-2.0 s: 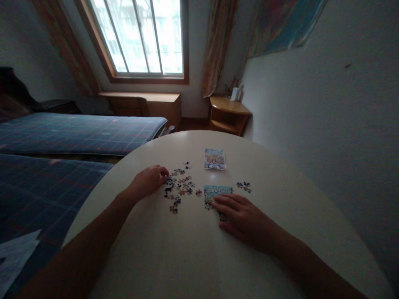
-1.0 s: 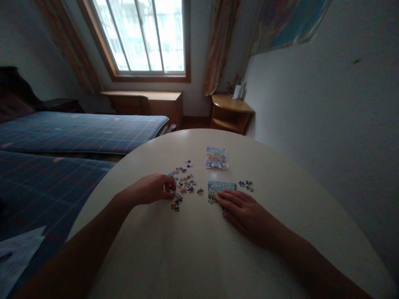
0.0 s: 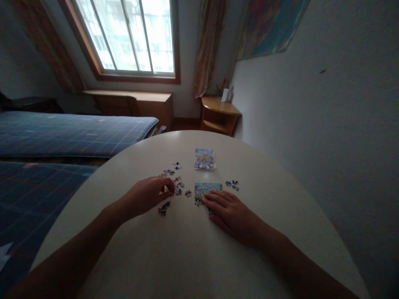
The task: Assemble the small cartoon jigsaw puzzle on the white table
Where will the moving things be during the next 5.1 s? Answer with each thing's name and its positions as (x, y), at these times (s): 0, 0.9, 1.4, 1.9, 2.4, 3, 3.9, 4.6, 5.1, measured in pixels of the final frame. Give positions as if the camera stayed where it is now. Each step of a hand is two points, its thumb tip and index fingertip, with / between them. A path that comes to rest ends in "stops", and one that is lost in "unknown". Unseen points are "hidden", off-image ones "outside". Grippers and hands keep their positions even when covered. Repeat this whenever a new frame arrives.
small multicolored jigsaw piece: (236, 188) (236, 188) (236, 188) (236, 188) (236, 189) (233, 190) (228, 191) (216, 201) (215, 202)
left hand: (170, 193)/(171, 193) (187, 205)/(191, 207) (182, 206)/(188, 209) (171, 194)/(175, 197) (189, 207)/(200, 205) (198, 227)/(214, 216) (200, 232)/(216, 221) stops
right hand: (211, 215)/(200, 201) (206, 218)/(200, 202) (220, 201)/(215, 197) (237, 189)/(232, 184) (239, 191)/(236, 188) (238, 193)/(235, 190) (234, 195)/(229, 192) (221, 202)/(216, 201) (218, 204)/(215, 203)

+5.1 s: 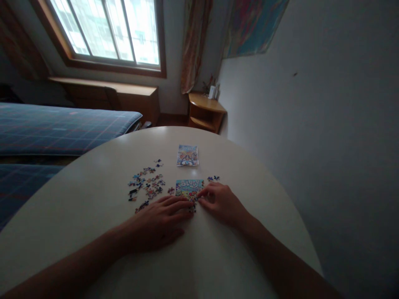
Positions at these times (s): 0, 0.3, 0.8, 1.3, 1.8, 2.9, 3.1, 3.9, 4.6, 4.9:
small multicolored jigsaw piece: (196, 198) (198, 198) (199, 198) (198, 197) (198, 197) (199, 196) (206, 188) (202, 191) stops
right hand: (200, 200)/(197, 199) (201, 201)/(199, 196) (203, 200)/(201, 197) (201, 199)/(200, 197) (201, 199)/(201, 197) (204, 198)/(200, 199) (209, 189)/(207, 187) (204, 193)/(199, 190) (208, 207)/(201, 197) (222, 203)/(219, 187)

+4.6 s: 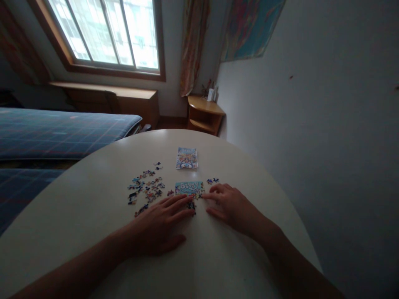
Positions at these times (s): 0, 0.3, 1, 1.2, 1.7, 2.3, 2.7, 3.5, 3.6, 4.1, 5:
dark patterned jigsaw piece: hidden hidden hidden hidden hidden hidden hidden hidden (158, 193) (170, 198) (191, 202)
bluish jigsaw piece: (218, 202) (218, 202) (217, 199) (217, 197) (218, 197) (217, 196) (217, 197) (220, 193) (220, 194) (217, 193) hidden
left hand: (180, 237)/(195, 215) (180, 237)/(196, 214) (180, 237)/(195, 215) (179, 236)/(195, 215) (179, 230)/(193, 211) (148, 185)/(147, 188) (156, 191)/(159, 189) (157, 195)/(159, 195) (157, 196)/(159, 196) (167, 199)/(167, 201) (181, 210)/(186, 198)
right hand: (207, 210)/(201, 199) (221, 205)/(219, 189) (218, 203)/(220, 200) (216, 201)/(223, 200) (223, 184)/(218, 183) (219, 199)/(221, 197) (219, 199)/(220, 197) (222, 196)/(220, 192) (222, 197)/(220, 191) (216, 196)/(216, 194) (194, 210)/(193, 202)

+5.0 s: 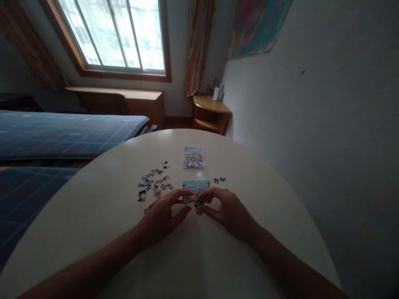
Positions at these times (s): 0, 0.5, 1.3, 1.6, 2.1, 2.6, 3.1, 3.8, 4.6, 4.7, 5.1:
dark patterned jigsaw piece: (198, 200) (212, 199) (211, 197) stops
left hand: (188, 208)/(193, 196) (193, 231)/(204, 211) (192, 230)/(205, 213) (192, 231)/(205, 213) (192, 231)/(205, 212) (191, 230)/(204, 213) (185, 213)/(194, 201) (156, 204)/(156, 198) (159, 191)/(158, 188) (163, 188)/(165, 182) (171, 193)/(173, 189)
right hand: (201, 208)/(200, 200) (213, 205)/(212, 198) (212, 202)/(213, 198) (211, 202)/(211, 196) (214, 200)/(210, 199) (218, 200)/(212, 201) (215, 203)/(208, 197) (214, 199)/(206, 192) stops

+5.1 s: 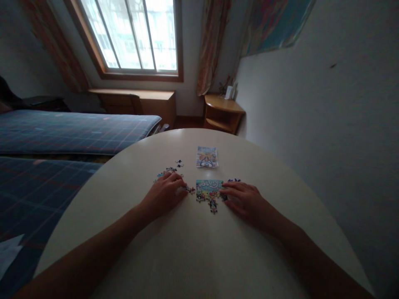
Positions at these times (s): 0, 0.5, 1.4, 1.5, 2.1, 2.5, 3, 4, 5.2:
small colorful jigsaw piece: hidden hidden hidden hidden (173, 177) (186, 179) (210, 203) (210, 205) (217, 198)
left hand: (185, 191)/(186, 188) (177, 182)/(177, 176) (167, 175)/(167, 174) (172, 178)/(171, 177) (172, 179)/(173, 180) (184, 181)/(185, 181) (211, 207)/(207, 209) (210, 206)/(206, 206) (203, 218)/(213, 206)
right hand: (228, 201)/(220, 193) (228, 201)/(220, 193) (229, 201)/(220, 193) (229, 201)/(220, 193) (228, 201)/(219, 193) (226, 199)/(219, 193) (213, 206)/(210, 202) (212, 212)/(208, 203) (219, 203)/(216, 196)

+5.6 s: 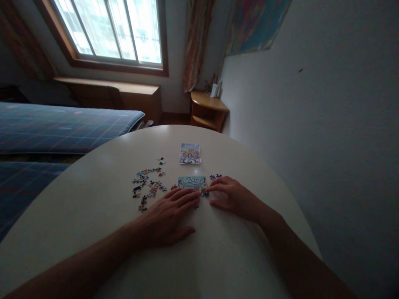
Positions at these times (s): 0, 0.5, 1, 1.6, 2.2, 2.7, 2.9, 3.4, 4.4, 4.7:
left hand: (192, 230)/(204, 200) (192, 230)/(203, 202) (184, 214)/(193, 202) (183, 221)/(198, 208) (182, 212)/(193, 202) (160, 191)/(162, 182) (147, 204)/(154, 187) (145, 184)/(144, 181) (159, 186)/(159, 184) (163, 184)/(165, 180)
right hand: (212, 203)/(205, 193) (208, 208)/(201, 197) (209, 206)/(202, 198) (225, 189)/(221, 175) (220, 193)/(217, 171) (218, 192)/(212, 176) (217, 189)/(211, 179) stops

